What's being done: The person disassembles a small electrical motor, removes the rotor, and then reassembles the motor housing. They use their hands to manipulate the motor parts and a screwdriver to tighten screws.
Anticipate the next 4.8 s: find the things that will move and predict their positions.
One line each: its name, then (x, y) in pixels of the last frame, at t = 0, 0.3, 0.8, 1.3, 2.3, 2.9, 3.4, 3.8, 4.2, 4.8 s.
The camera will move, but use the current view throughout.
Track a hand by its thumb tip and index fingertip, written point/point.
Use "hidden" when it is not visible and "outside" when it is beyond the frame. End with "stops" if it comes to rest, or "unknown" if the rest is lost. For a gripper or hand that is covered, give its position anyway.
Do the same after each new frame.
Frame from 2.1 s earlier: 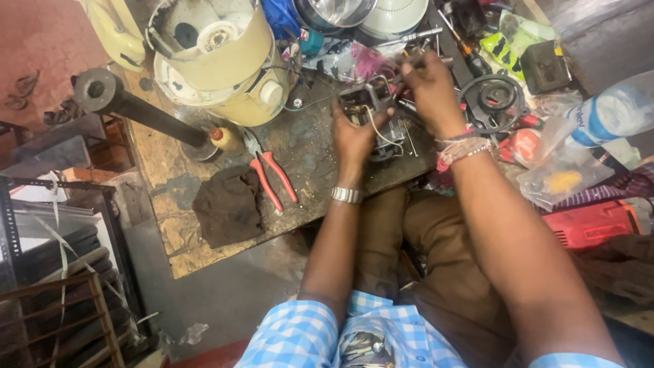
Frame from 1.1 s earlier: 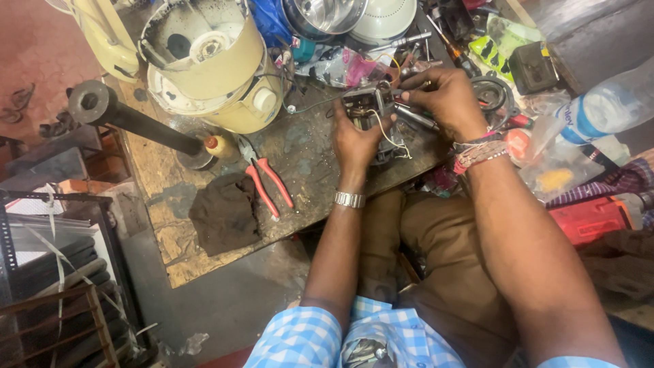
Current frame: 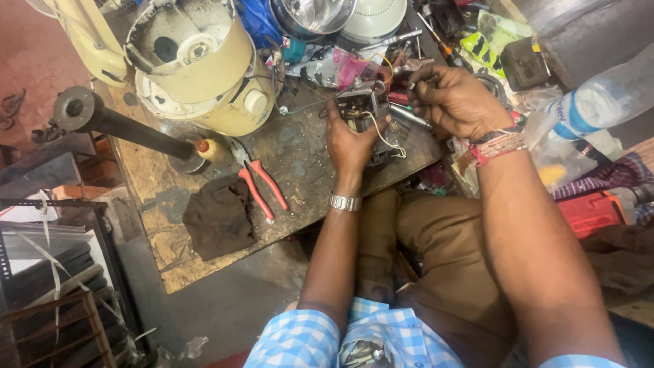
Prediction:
small metal electric motor with wires: (364, 119) (364, 118) (367, 120) (370, 119) (383, 117) stops
left hand: (388, 120)/(328, 98) (388, 120)/(331, 97) (391, 121)/(329, 99) (395, 122)/(331, 96) (406, 127)/(350, 95) (406, 127)/(348, 95) (407, 127)/(349, 93) (406, 126)/(350, 94) (409, 125)/(349, 95) (409, 122)/(351, 91)
right hand: (419, 89)/(414, 82) (411, 92)/(411, 87) (401, 91)/(402, 91) (393, 95)/(397, 93) (416, 99)/(417, 95) (412, 102)/(414, 98) stops

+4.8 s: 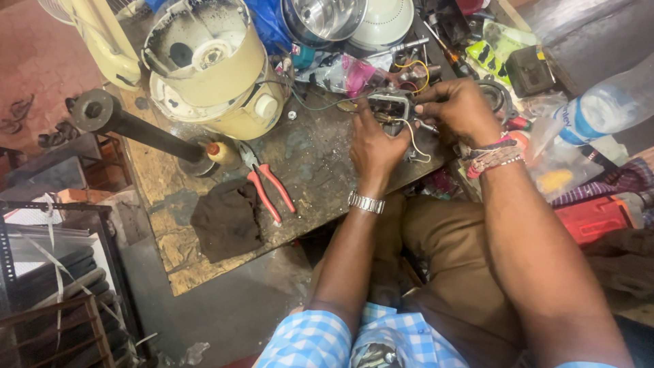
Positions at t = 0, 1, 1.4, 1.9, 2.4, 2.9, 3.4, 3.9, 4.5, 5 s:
small metal electric motor with wires: (390, 119) (390, 119) (391, 119) (391, 119) (391, 120) (390, 120) (390, 119) (390, 119) (367, 127) (356, 129)
left hand: (415, 124)/(358, 95) (415, 124)/(359, 96) (416, 124)/(359, 95) (416, 125)/(360, 96) (415, 125)/(358, 96) (415, 126)/(357, 95) (415, 126)/(358, 95) (414, 126)/(359, 98) (388, 127)/(346, 99) (360, 130)/(329, 100)
right hand: (419, 109)/(418, 101) (418, 111)/(419, 103) (419, 111)/(419, 103) (418, 110)/(418, 104) (418, 110)/(418, 104) (418, 110)/(418, 104) (418, 111)/(417, 104) (420, 111)/(420, 103) (419, 108)/(423, 99) (411, 131)/(412, 118)

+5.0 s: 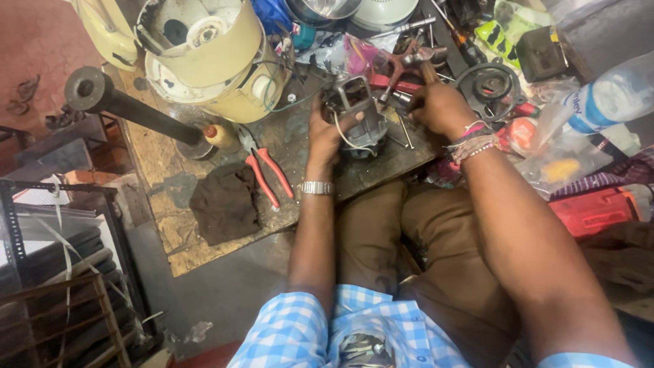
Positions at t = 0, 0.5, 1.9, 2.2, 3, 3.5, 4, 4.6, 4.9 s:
small metal electric motor with wires: (355, 114) (345, 90) (330, 112) (330, 113) (334, 119) (339, 119) (352, 122) (360, 130) (359, 126)
left hand: (359, 115)/(328, 84) (325, 98)/(324, 83) (311, 125)/(315, 95) (309, 127)/(316, 99) (317, 130)/(313, 105) (330, 124)/(310, 100) (351, 128)/(329, 103) (362, 132)/(339, 105) (357, 128)/(334, 100)
right hand: (412, 117)/(414, 103) (359, 146)/(396, 61) (346, 139)/(382, 69) (350, 137)/(384, 75) (362, 139)/(386, 98) (422, 128)/(431, 97) (450, 107)/(449, 90) (419, 116)/(423, 107) (407, 102)/(405, 100)

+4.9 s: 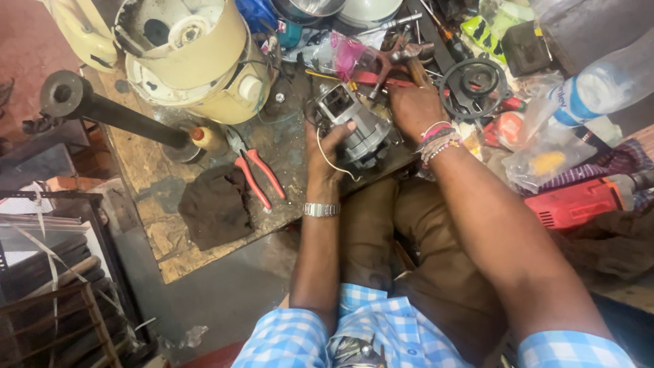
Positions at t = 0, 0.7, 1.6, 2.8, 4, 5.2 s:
small metal electric motor with wires: (353, 125) (366, 81) (361, 122) (350, 117) (367, 115) (365, 110)
left hand: (351, 127)/(327, 99) (362, 88)/(332, 42) (367, 126)/(337, 95) (378, 124)/(318, 93) (386, 130)/(336, 89) (387, 121)/(337, 84)
right hand: (400, 99)/(398, 97) (398, 119)/(393, 74) (380, 106)/(382, 91) (396, 115)/(400, 107) (397, 111)/(398, 108) (395, 109)/(392, 104)

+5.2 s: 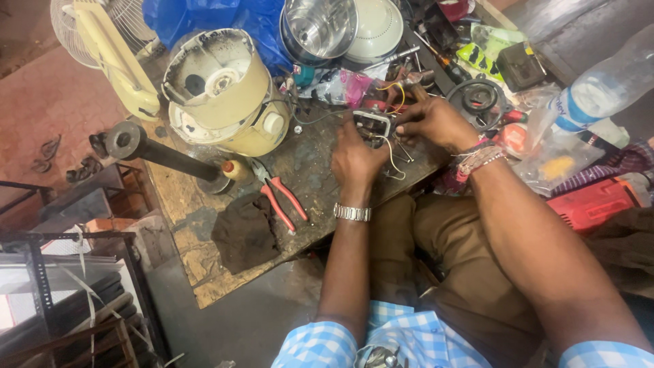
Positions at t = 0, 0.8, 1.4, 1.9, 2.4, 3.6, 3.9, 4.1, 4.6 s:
small metal electric motor with wires: (373, 133) (375, 133) (371, 133) (368, 134) (379, 126) (394, 132) (393, 132) (394, 131) (385, 133)
left hand: (394, 141)/(346, 112) (400, 138)/(348, 111) (388, 153)/(343, 109) (388, 156)/(339, 113) (401, 136)/(352, 106) (410, 144)/(369, 105) (410, 142)/(368, 106) (418, 139)/(366, 107) (410, 142)/(359, 111)
right hand: (401, 130)/(398, 126) (403, 129)/(402, 115) (383, 131)/(387, 109) (380, 135)/(386, 111) (395, 128)/(398, 117) (422, 139)/(417, 136) (419, 137)/(417, 138) (423, 143)/(427, 140) (411, 138)/(413, 136)

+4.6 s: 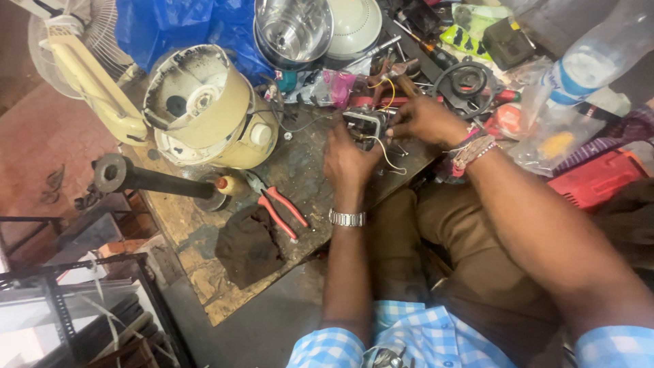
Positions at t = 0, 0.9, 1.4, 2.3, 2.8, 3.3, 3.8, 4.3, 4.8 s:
small metal electric motor with wires: (365, 132) (347, 145) (346, 144) (349, 134) (370, 131) (374, 131) (368, 133) (366, 133) (360, 132)
left hand: (391, 138)/(335, 113) (360, 143)/(324, 115) (354, 161)/(319, 118) (372, 138)/(325, 118) (394, 141)/(340, 108) (390, 147)/(346, 109) (388, 144)/(341, 110) (392, 141)/(338, 111) (386, 139)/(332, 112)
right hand: (393, 133)/(395, 130) (370, 126)/(376, 120) (356, 133)/(362, 114) (371, 140)/(368, 110) (400, 141)/(403, 139) (404, 135)/(402, 137) (409, 145)/(410, 145) (405, 137)/(404, 138) (405, 140)/(404, 136)

